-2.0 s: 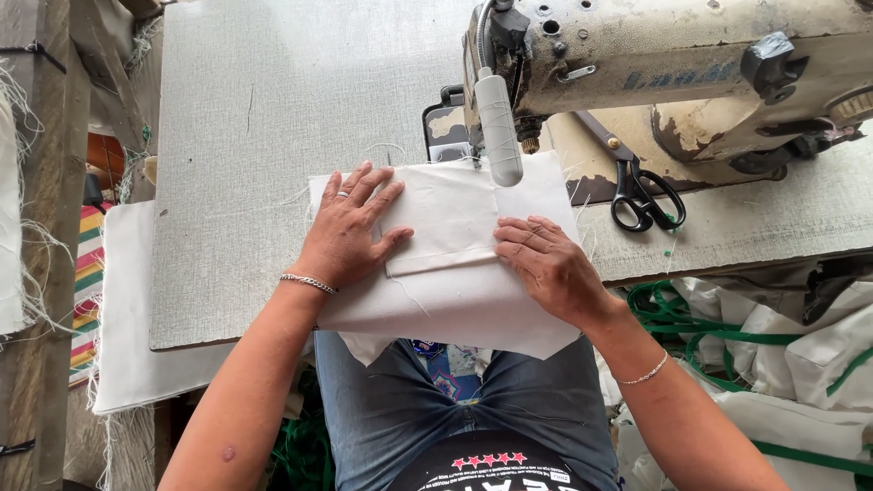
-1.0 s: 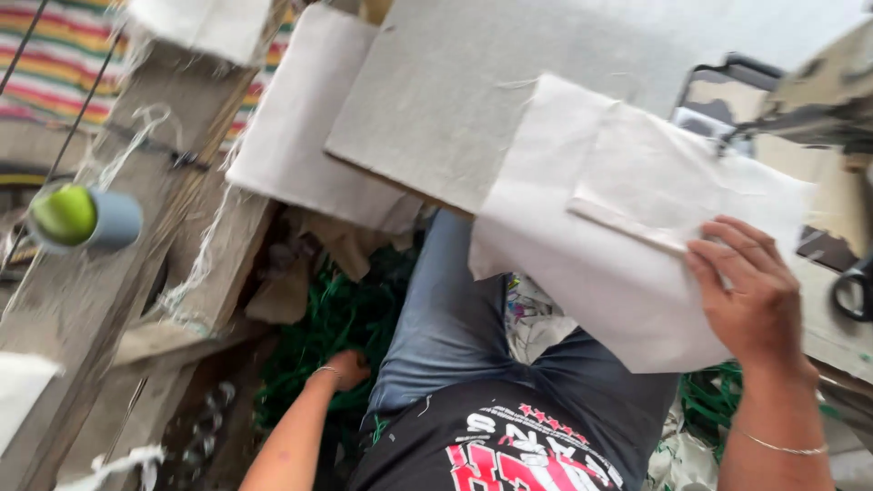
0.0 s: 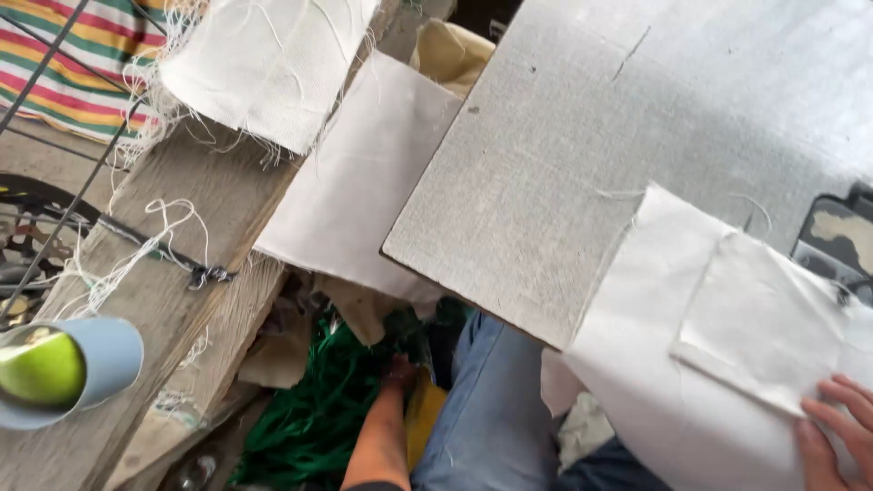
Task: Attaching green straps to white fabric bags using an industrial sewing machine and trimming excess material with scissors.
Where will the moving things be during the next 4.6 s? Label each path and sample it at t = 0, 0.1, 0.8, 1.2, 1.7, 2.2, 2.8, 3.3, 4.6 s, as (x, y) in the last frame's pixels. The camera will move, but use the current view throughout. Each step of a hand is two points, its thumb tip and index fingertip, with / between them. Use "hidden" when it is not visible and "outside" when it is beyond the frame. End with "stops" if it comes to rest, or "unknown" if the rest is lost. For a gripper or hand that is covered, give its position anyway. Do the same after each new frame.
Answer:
left hand: (421, 366)/(410, 363) (414, 367)/(418, 373) outside outside outside outside outside (860, 459)/outside outside

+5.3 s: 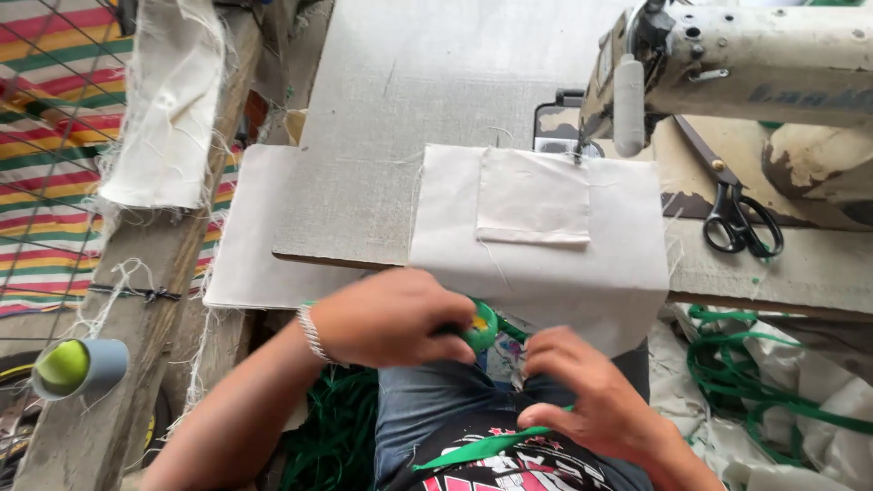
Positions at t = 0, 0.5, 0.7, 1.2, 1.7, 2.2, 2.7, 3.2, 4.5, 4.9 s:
white fabric bag panel with pocket: (539, 239) (539, 239) (539, 239) (539, 239) (539, 239) (539, 239) (540, 227) stops
green strap: (494, 327) (552, 330) (524, 353) (524, 319) (577, 320) (595, 294) (582, 273) (582, 261) (585, 245) (586, 246)
left hand: (472, 358)/(452, 337) (311, 257)/(312, 239) (444, 350)/(488, 300) (484, 237)/(484, 214) (572, 202)/(561, 190) (581, 202)/(588, 174) (580, 219)/(589, 182) (582, 218)/(588, 184) (576, 217)/(586, 190) (574, 227)/(584, 197)
right hand: (512, 432)/(520, 375) (569, 362)/(578, 348) (537, 373)/(546, 351) (551, 350)/(540, 375) (592, 334)/(569, 305) (603, 254)/(587, 236) (594, 249)/(579, 232) (590, 243)/(576, 222) (593, 231)/(583, 217) (579, 255)/(579, 224)

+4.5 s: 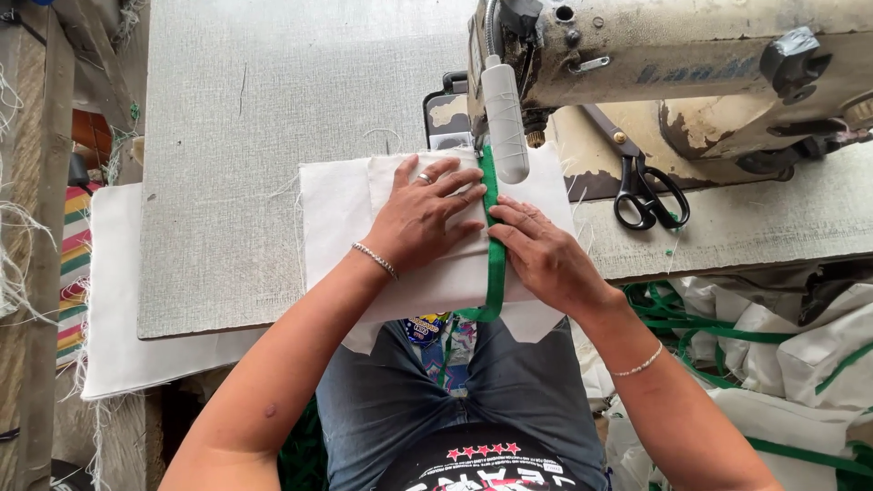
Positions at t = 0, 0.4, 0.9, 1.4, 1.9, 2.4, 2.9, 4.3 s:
white fabric bag panel with pocket: (434, 245) (440, 248) (443, 246) (444, 239) (436, 228) (441, 226) (443, 224) (449, 226)
left hand: (481, 228)/(487, 195) (480, 240)/(485, 204) (479, 289)/(492, 252) (474, 305)/(494, 275) (470, 228)/(486, 204) (467, 164)/(473, 153) (373, 72)/(355, 59) (477, 308)/(491, 270)
right hand: (500, 245)/(486, 232) (489, 277)/(481, 244) (511, 331)/(491, 299) (515, 333)/(493, 304) (505, 254)/(486, 229) (507, 250)/(488, 225) (507, 254)/(487, 229) (493, 321)/(492, 274)

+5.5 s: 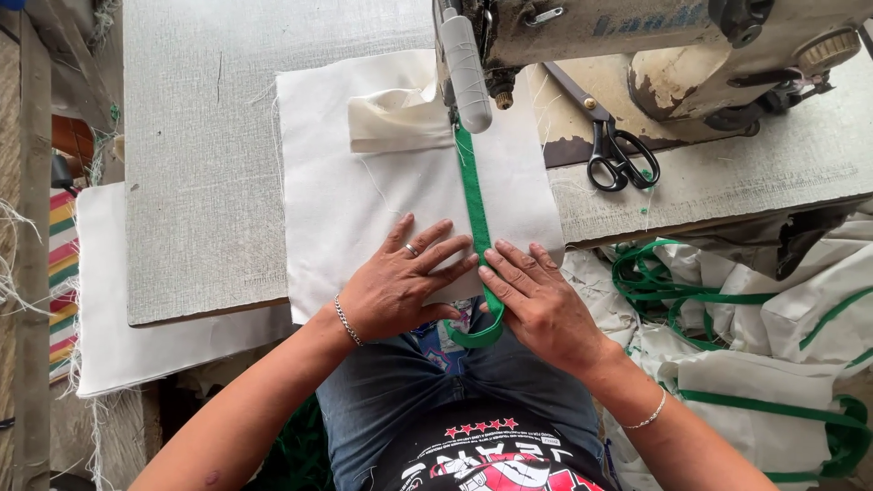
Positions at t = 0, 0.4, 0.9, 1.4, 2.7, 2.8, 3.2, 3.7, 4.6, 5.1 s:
white fabric bag panel with pocket: (416, 184) (413, 180) (408, 111) (404, 114) (397, 65) (397, 54) (396, 64) (467, 239) (508, 204) (511, 201)
green strap: (480, 232) (475, 229) (475, 209) (475, 207) (470, 207) (471, 204) (483, 237) (421, 189) (461, 232) (459, 234)
left hand: (460, 320)/(476, 263) (459, 316)/(474, 262) (453, 224)/(462, 186) (457, 264)/(467, 214) (457, 202)/(455, 172) (454, 198)/(454, 170) (412, 67)/(421, 73) (389, 207)/(392, 195) (456, 243)/(458, 194) (453, 244)/(450, 197)
right hand: (482, 303)/(474, 269) (480, 302)/(471, 270) (473, 218)/(462, 193) (470, 270)/(476, 236) (468, 221)/(470, 186) (467, 221)/(469, 182) (495, 326)/(494, 276) (599, 125)/(665, 59) (518, 360)/(516, 366) (469, 234)/(472, 227)

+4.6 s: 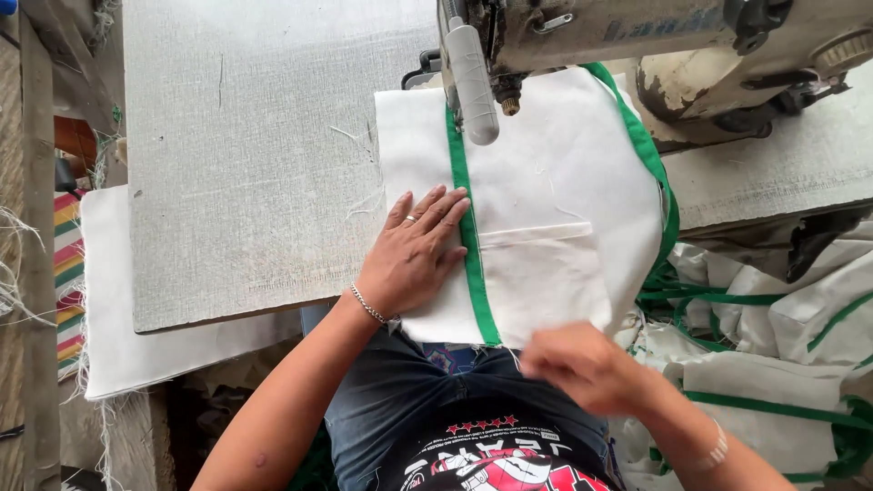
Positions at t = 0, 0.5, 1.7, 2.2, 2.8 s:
green strap: (471, 239) (469, 241) (469, 218) (471, 227) (471, 229)
right hand: (529, 371)/(528, 377) (479, 241)/(483, 234) (483, 227)/(494, 234) (502, 229)/(505, 226) (512, 207)/(514, 214)

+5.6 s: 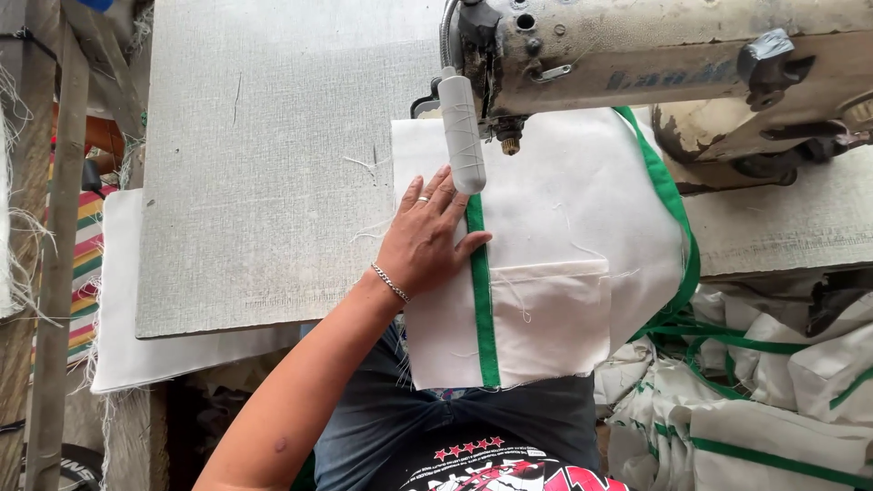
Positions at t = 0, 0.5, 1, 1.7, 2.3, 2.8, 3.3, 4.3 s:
white fabric bag panel with pocket: (535, 245) (538, 245) (535, 247) (536, 231) (541, 185) (536, 177) (535, 111) (331, 235)
green strap: (480, 266) (482, 264) (482, 268) (486, 254) (484, 244) (482, 236) (481, 162) (441, 235)
left hand: (495, 236)/(474, 181) (495, 236)/(476, 182) (496, 237)/(477, 185) (467, 321)/(487, 283) (465, 256)/(477, 223) (463, 303)/(478, 272) (459, 200)/(440, 201) (445, 262)/(440, 270)

